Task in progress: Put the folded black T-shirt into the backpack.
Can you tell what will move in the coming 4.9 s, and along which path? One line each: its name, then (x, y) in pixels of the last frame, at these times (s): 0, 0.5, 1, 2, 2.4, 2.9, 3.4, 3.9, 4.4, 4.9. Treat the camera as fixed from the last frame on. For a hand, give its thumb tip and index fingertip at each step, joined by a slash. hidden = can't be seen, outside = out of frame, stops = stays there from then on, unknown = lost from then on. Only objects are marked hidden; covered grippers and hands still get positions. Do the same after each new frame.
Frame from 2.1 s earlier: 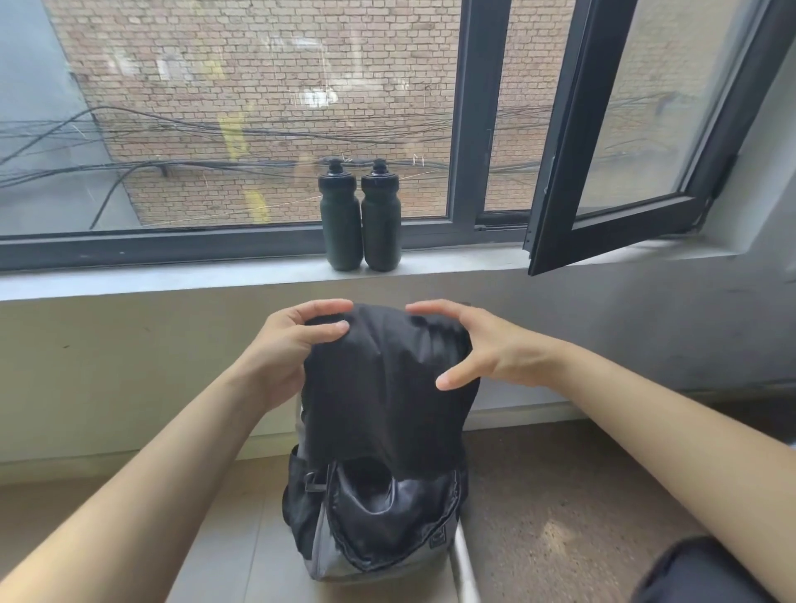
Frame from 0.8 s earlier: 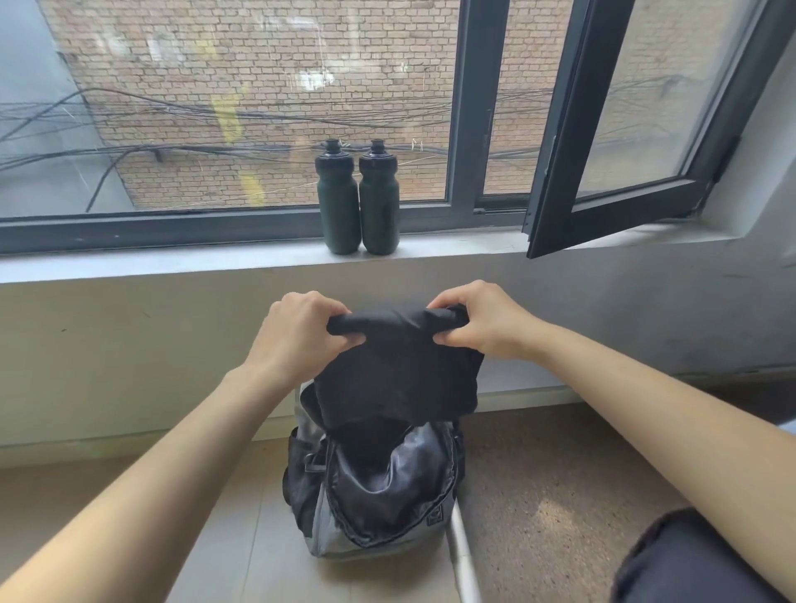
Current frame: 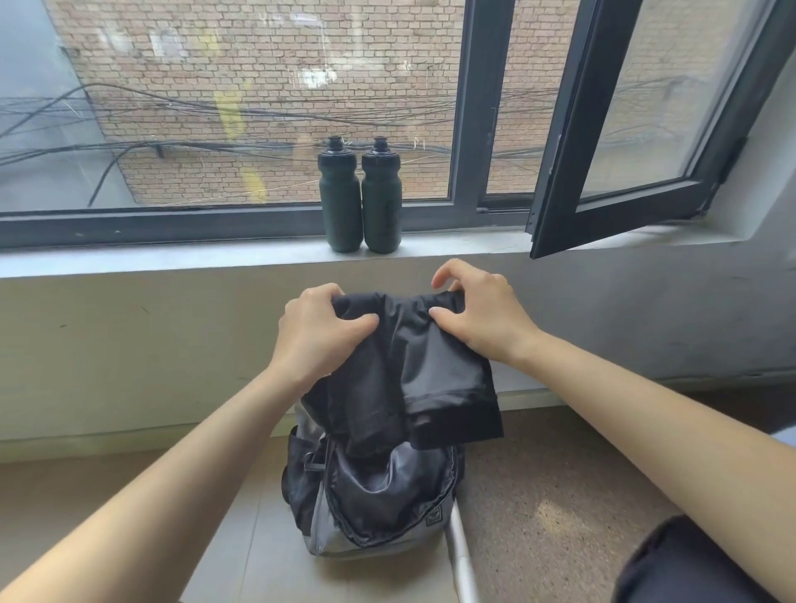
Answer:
black T-shirt: (404, 370) (405, 378) (405, 370) (378, 360) (447, 325) (443, 387) (426, 376) (391, 373) (370, 462) (374, 479)
grey and black backpack: (373, 487) (373, 487) (373, 487) (373, 487) (373, 487) (373, 487) (362, 420) (362, 427) (364, 417) (364, 426)
left hand: (372, 314)/(344, 324) (398, 318)/(379, 326) (371, 289)/(378, 284) (375, 362)/(360, 352) (441, 390)/(442, 336) (422, 365)/(377, 320) (392, 479)/(381, 436) (379, 519)/(406, 481) (384, 515)/(396, 512) (383, 514)/(392, 522)
right hand: (433, 308)/(436, 289) (394, 309)/(391, 303) (413, 328)/(412, 313) (459, 316)/(458, 323) (413, 320)/(409, 340) (445, 381)/(423, 367) (427, 375)/(419, 353) (394, 376)/(387, 339) (390, 479)/(366, 441) (383, 470)/(384, 455)

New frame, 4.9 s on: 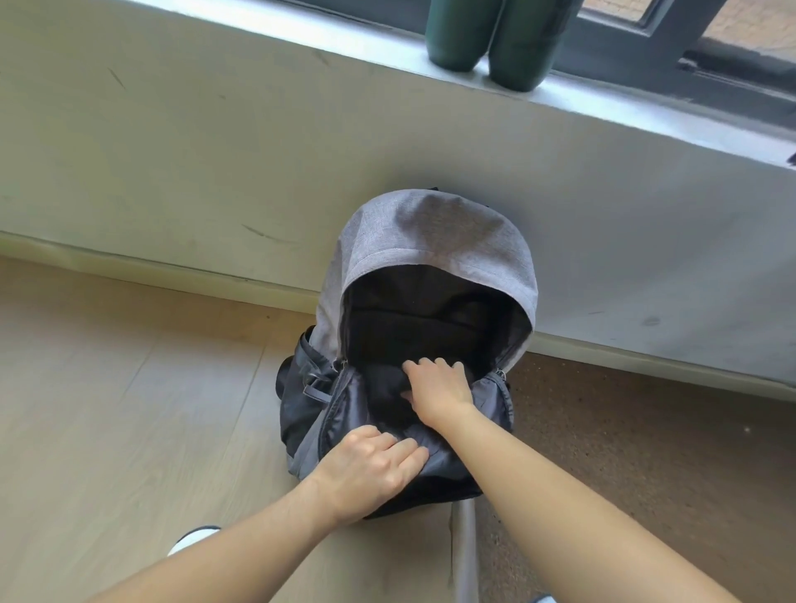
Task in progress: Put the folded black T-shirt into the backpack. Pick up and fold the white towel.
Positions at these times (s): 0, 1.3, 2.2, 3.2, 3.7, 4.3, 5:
grey and black backpack: (408, 342) (524, 327) stops
left hand: (402, 448)/(409, 458) (633, 487)/(622, 501) outside outside outside outside outside
right hand: (405, 389)/(410, 371) (721, 491)/(718, 487) outside unknown

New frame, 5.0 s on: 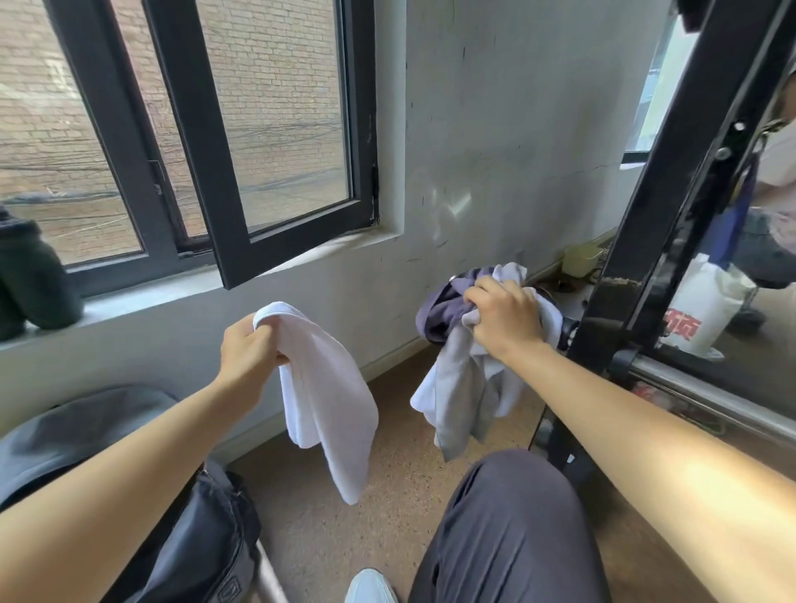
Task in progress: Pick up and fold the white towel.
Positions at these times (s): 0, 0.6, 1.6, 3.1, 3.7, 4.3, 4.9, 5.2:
white towel: (326, 392) (83, 502) (48, 587) (55, 539) (97, 488) (114, 497) (87, 533) (73, 530)
bunch of grey and purple towels: (479, 354) (255, 367) (245, 571) outside stops
left hand: (269, 334)/(295, 328) (56, 408)/(80, 400) (14, 489)/(36, 483) (45, 423)/(39, 458) outside outside outside (73, 425)/(82, 445)
right hand: (477, 323)/(476, 313) (286, 319)/(301, 307) (248, 517)/(244, 501) (183, 453)/(179, 460) (206, 365)/(217, 373) (251, 408)/(269, 407) (189, 399)/(177, 387) (139, 442)/(106, 424)

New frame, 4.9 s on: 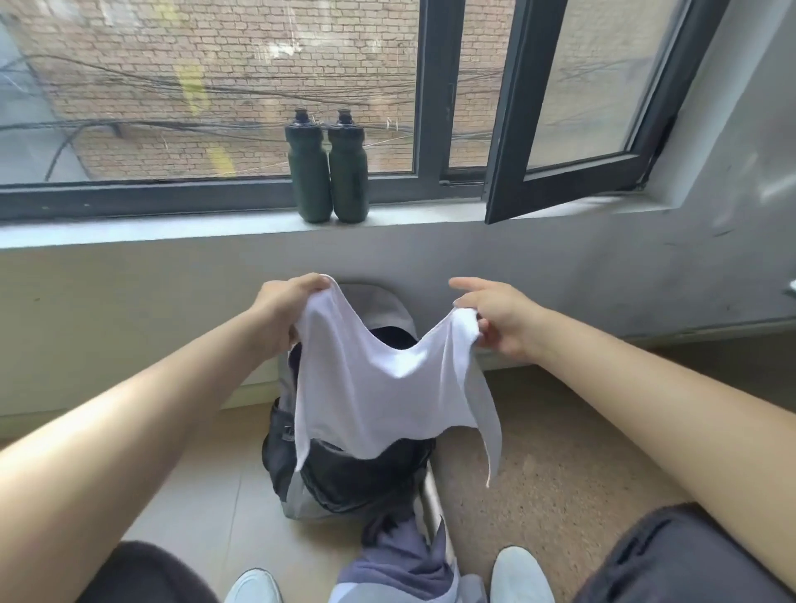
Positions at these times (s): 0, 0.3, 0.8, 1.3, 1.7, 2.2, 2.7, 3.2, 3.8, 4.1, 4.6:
white towel: (388, 392) (398, 388) (432, 377) (420, 399) (446, 382) (384, 397) (431, 393) (424, 371) (442, 349) (451, 347) (442, 351)
left hand: (334, 281)/(327, 291) (384, 302)/(377, 320) (398, 317)/(404, 319) (411, 295)/(429, 296) (416, 299)/(423, 296) (414, 301)/(417, 305) (391, 346)/(383, 333) (391, 342)/(403, 327) (402, 396)/(388, 397) (379, 379)/(356, 378) (365, 346)/(339, 357)
right hand: (461, 314)/(447, 299) (428, 336)/(408, 311) (422, 304)/(439, 311) (413, 285)/(423, 303) (416, 282)/(428, 306) (399, 326)/(403, 328) (434, 301)/(438, 313) (439, 296)/(424, 300) (472, 253)/(467, 258) (498, 259)/(496, 268) (520, 270)/(515, 281)

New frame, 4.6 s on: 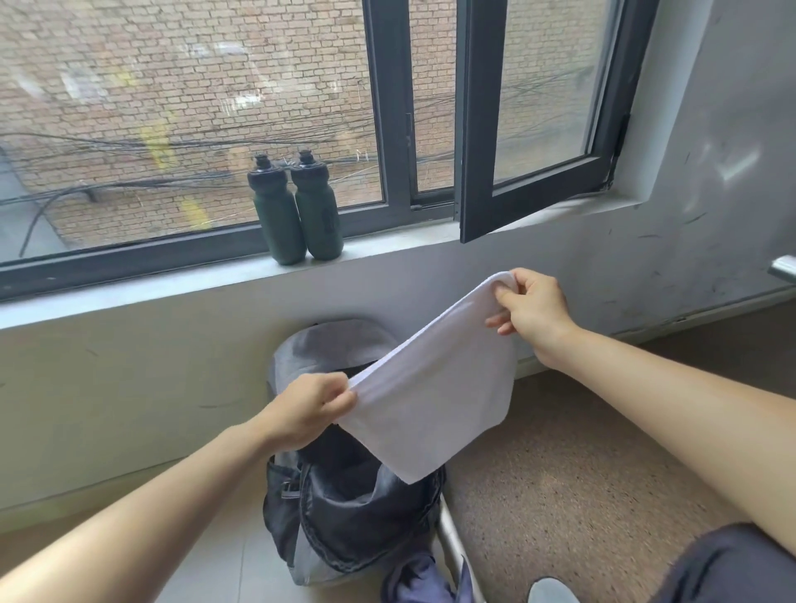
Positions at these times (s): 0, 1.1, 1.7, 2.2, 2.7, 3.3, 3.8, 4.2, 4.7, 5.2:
white towel: (435, 383) (387, 376) (402, 388) (402, 417) (396, 431) (406, 385) (439, 365) (454, 358) (438, 336) (456, 346)
left hand: (354, 390)/(328, 406) (297, 325)/(291, 326) (332, 330)/(339, 340) (382, 334)/(380, 345) (404, 329)/(394, 347) (370, 393)/(368, 402) (366, 438)/(379, 436) (442, 408)/(436, 406) (441, 370)/(424, 389) (406, 401)/(405, 364)
right hand: (503, 287)/(500, 299) (474, 318)/(474, 333) (457, 298)/(462, 322) (419, 338)/(393, 350) (408, 348)/(388, 336) (437, 314)/(433, 316) (462, 285)/(461, 285) (463, 277)/(463, 283) (451, 258)/(455, 267) (515, 261)/(510, 269)

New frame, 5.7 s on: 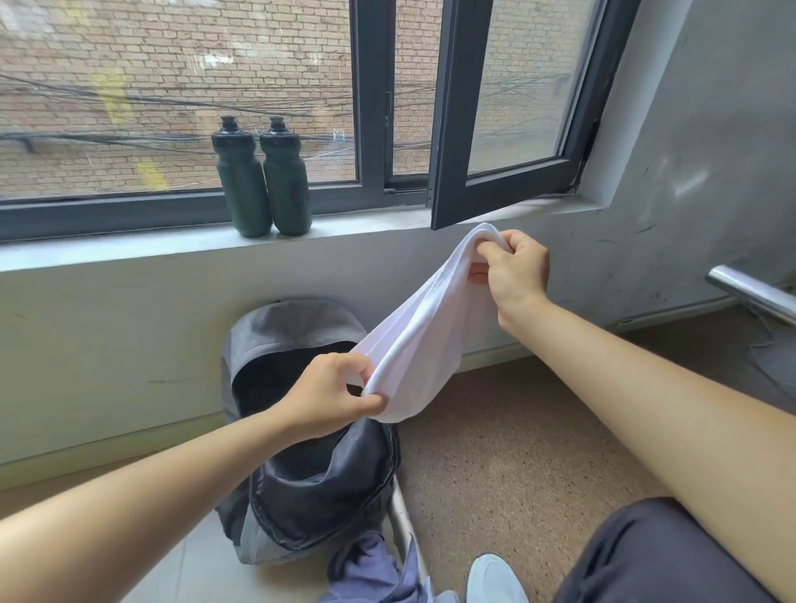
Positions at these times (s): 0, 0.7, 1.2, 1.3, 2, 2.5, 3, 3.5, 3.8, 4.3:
white towel: (425, 333) (432, 336) (411, 327) (400, 327) (403, 345) (390, 365) (378, 383) (378, 378) (376, 385) (376, 348)
left hand: (379, 400)/(367, 399) (380, 389)/(353, 398) (339, 379)/(323, 384) (330, 398)/(323, 393) (321, 380)/(314, 380) (304, 343)/(317, 354) (337, 350)/(349, 364) (330, 344)/(352, 352) (356, 341)/(368, 333) (345, 320)/(339, 318)
right hand: (484, 246)/(480, 253) (492, 252)/(487, 259) (483, 251)/(478, 256) (472, 248)/(468, 252) (475, 259)/(486, 277) (467, 286)/(488, 299) (372, 310)/(396, 330) (366, 327)/(392, 345) (342, 368)/(369, 341) (402, 298)/(386, 296)

